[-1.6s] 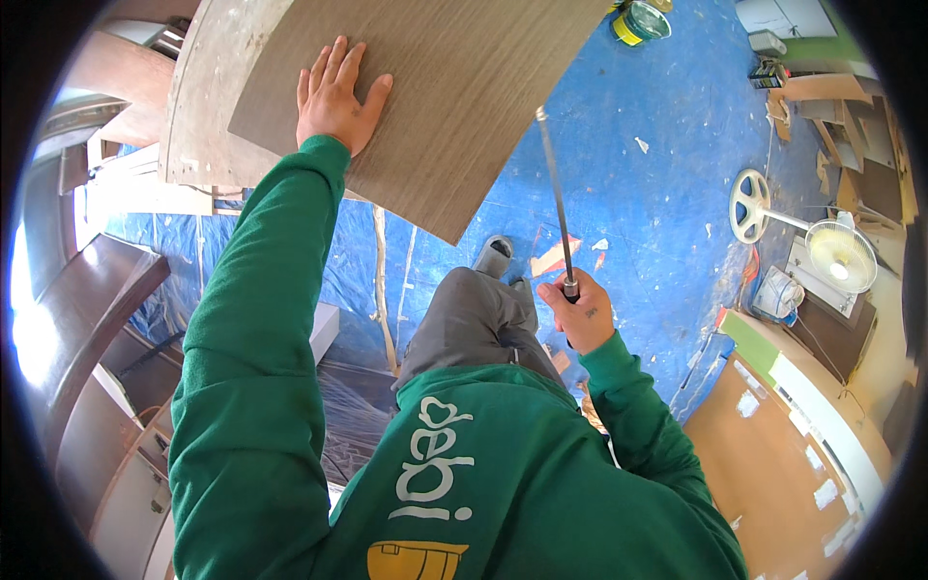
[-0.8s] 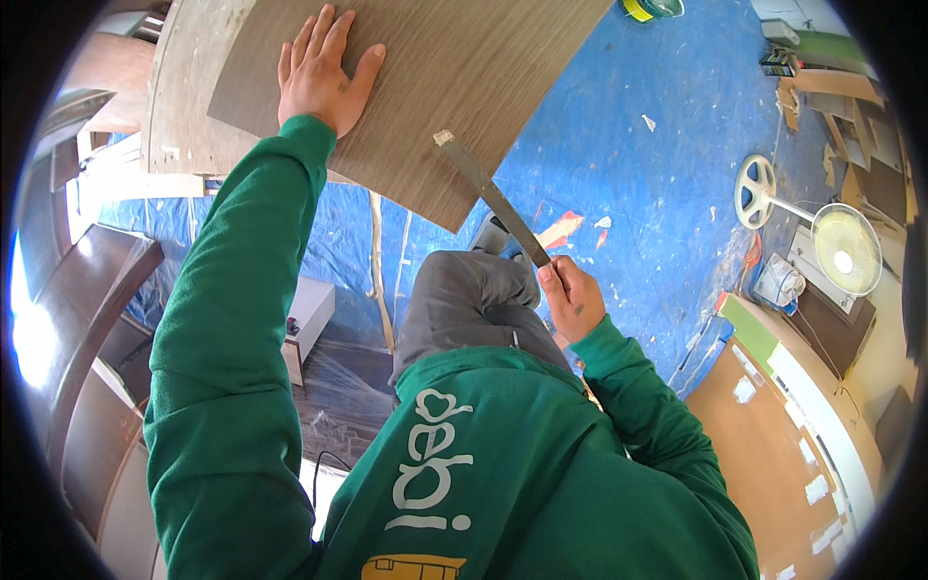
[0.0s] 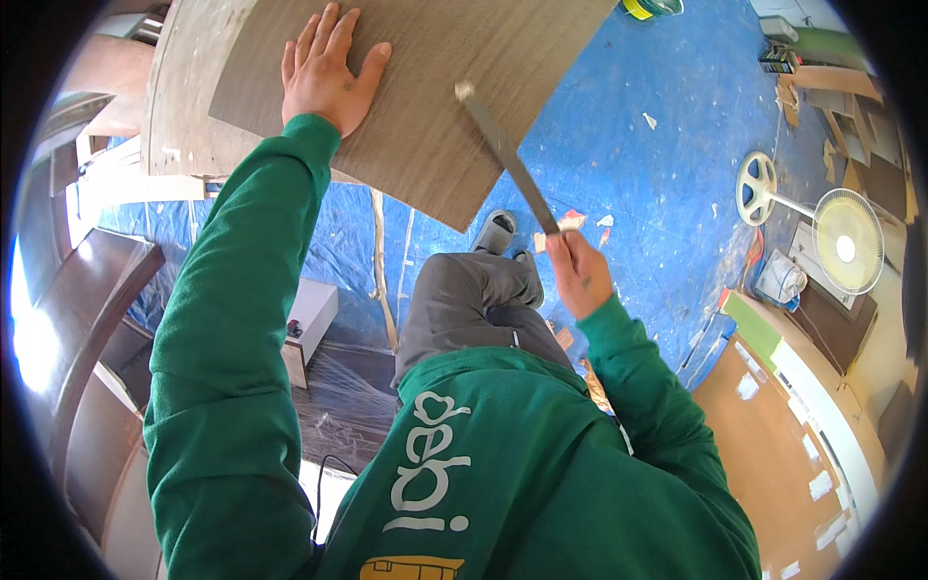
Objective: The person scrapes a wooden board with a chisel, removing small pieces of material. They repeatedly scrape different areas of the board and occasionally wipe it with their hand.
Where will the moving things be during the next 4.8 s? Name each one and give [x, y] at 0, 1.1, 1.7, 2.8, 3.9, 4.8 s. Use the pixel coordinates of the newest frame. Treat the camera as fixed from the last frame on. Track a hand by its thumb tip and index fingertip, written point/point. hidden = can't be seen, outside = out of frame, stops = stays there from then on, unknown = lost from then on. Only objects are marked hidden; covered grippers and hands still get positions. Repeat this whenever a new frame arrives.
long metal file with black handle: [518, 171] [526, 151] [568, 90] [555, 140] [629, 28] [536, 135]
brown wood-grain board: [418, 64] [420, 66] hidden hidden [419, 67] [411, 84]
right hand: [552, 236]/[556, 251] [563, 203]/[569, 224] [584, 160]/[585, 185] [589, 205]/[589, 209] [636, 68]/[622, 82] [521, 195]/[531, 220]

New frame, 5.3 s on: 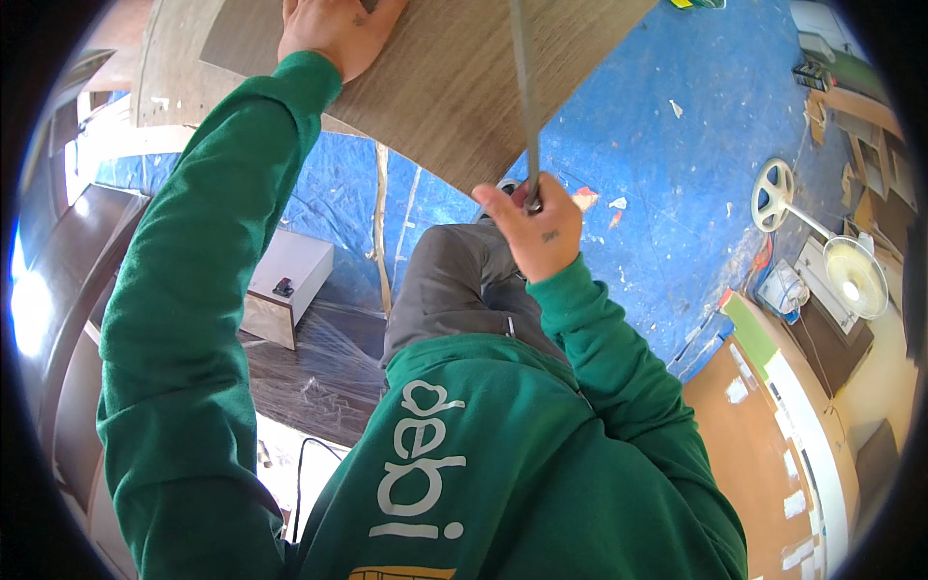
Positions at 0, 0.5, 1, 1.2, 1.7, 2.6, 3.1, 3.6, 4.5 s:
long metal file with black handle: [528, 101] [526, 143] [505, 201] [514, 156] [483, 226] [477, 189] [479, 181] [518, 156] [499, 228]
right hand: [481, 190]/[520, 210] [518, 229]/[530, 222] [507, 269]/[517, 264] [500, 244]/[497, 241] [519, 259]/[531, 244] [510, 222]/[548, 234] [503, 221]/[537, 247] [522, 214]/[523, 237] [519, 274]/[532, 261]

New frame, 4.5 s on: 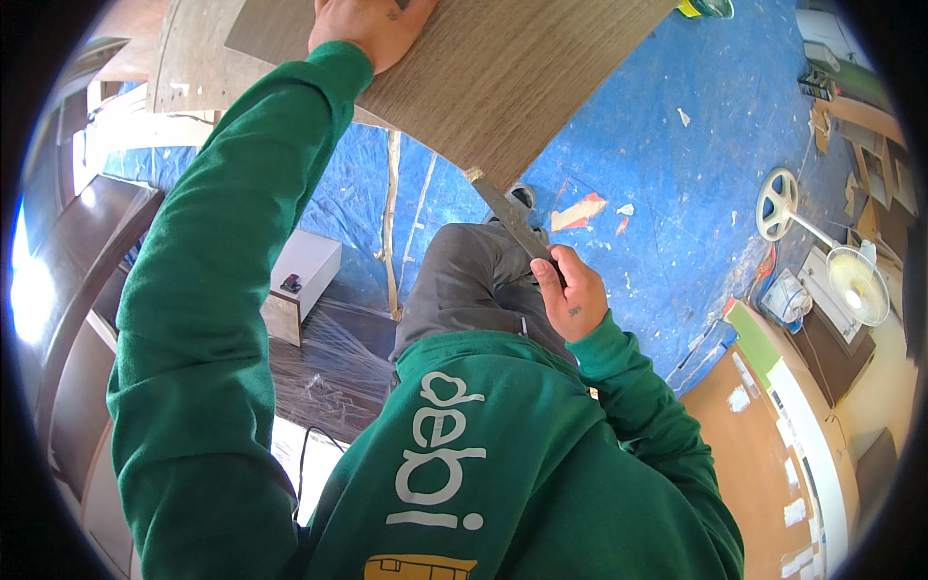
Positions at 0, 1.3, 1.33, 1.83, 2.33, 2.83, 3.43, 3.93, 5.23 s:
long metal file with black handle: [515, 225] [509, 196] [504, 210] [503, 210] [658, 297] [630, 291] [596, 285] [534, 215] [555, 141]
brown wood-grain board: [458, 29] hidden hidden [464, 19] outside outside outside outside outside
right hand: [534, 270]/[546, 258] [531, 227]/[536, 232] [527, 228]/[534, 237] [521, 260]/[526, 261] [637, 320]/[636, 323] [613, 321]/[613, 324] [573, 310]/[562, 311] [521, 258]/[496, 276] [528, 175]/[515, 214]

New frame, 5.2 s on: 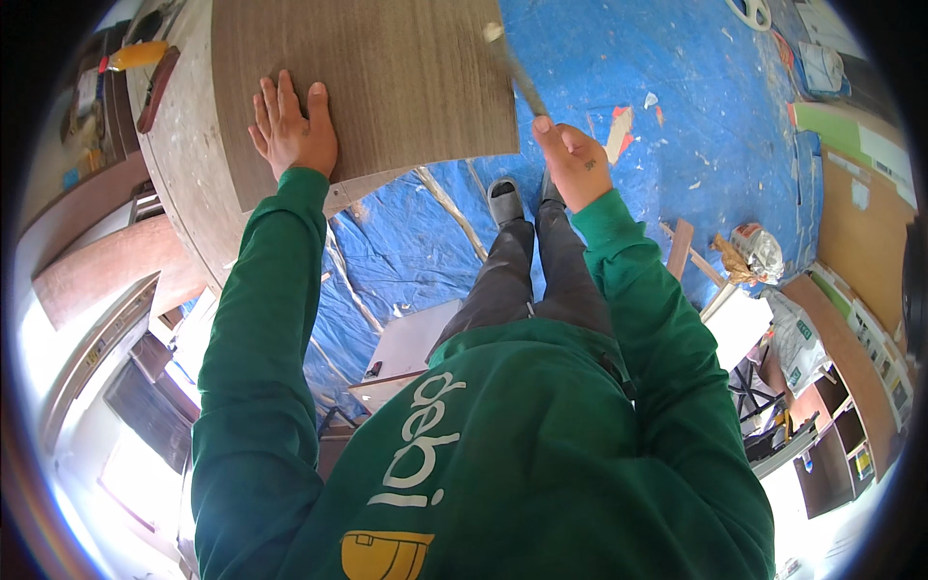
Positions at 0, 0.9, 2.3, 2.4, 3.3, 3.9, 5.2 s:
long metal file with black handle: [525, 87] [540, 135] [532, 145] [530, 149] [518, 133] [528, 151] [544, 158]
right hand: [529, 126]/[551, 163] [562, 181]/[566, 190] [560, 169]/[586, 184] [556, 169]/[583, 183] [553, 167]/[567, 193] [550, 158]/[561, 186] [590, 208]/[572, 169]

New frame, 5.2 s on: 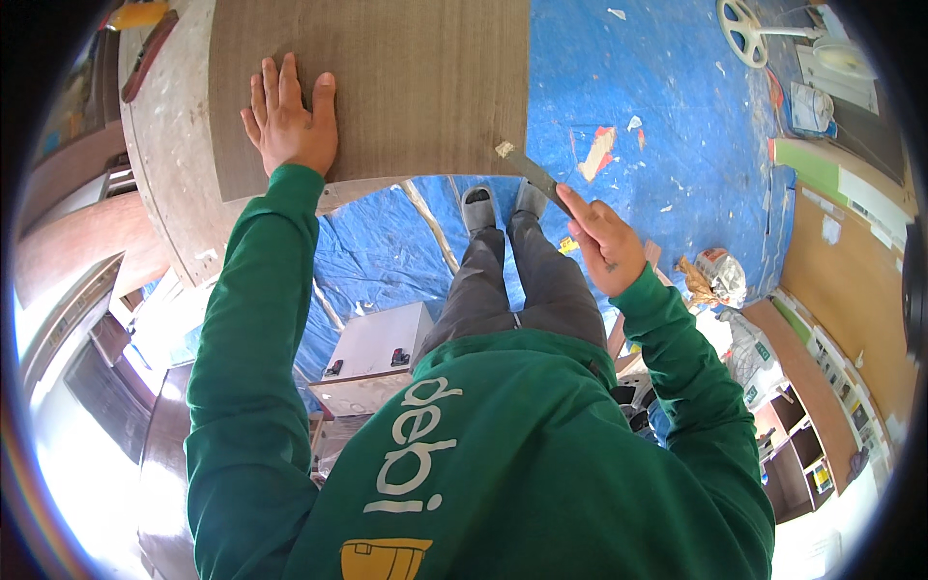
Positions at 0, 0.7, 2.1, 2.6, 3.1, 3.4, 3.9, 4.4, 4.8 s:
long metal file with black handle: [539, 178] [517, 104] [600, 15] [661, 128] [689, 176] [675, 157] [553, 166] [519, 66] [518, 65]
brown wood-grain board: hidden hidden [366, 26] [356, 26] [312, 6] [351, 10] [335, 40] [358, 60] [376, 77]
right hand: [578, 232]/[566, 193] [561, 162]/[544, 119] [586, 35]/outside [652, 151]/[640, 142] [678, 195]/[668, 189] [671, 194]/[653, 189] [597, 200]/[599, 191] [559, 114]/[577, 124] [557, 106]/[578, 117]

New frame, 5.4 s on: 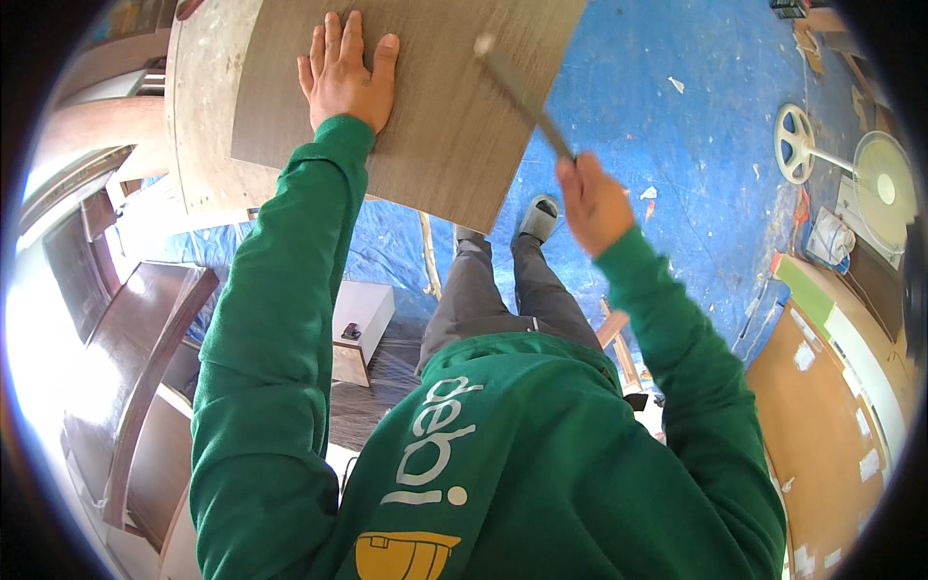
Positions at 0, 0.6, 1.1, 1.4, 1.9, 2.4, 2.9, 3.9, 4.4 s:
long metal file with black handle: [534, 113] [669, 82] [656, 314] [658, 330] [639, 295] [639, 260] [669, 276] [678, 321] [687, 265]
brown wood-grain board: [411, 63] [409, 51] [411, 24] [406, 9] outside outside stops
right hand: [556, 168]/[575, 180] [638, 115]/[647, 134] [643, 340]/[643, 349] [640, 351]/[636, 361] [626, 323]/[625, 332] [626, 309]/[628, 313] [648, 330]/[652, 329] [670, 343]/[678, 338] [703, 326]/[716, 317]

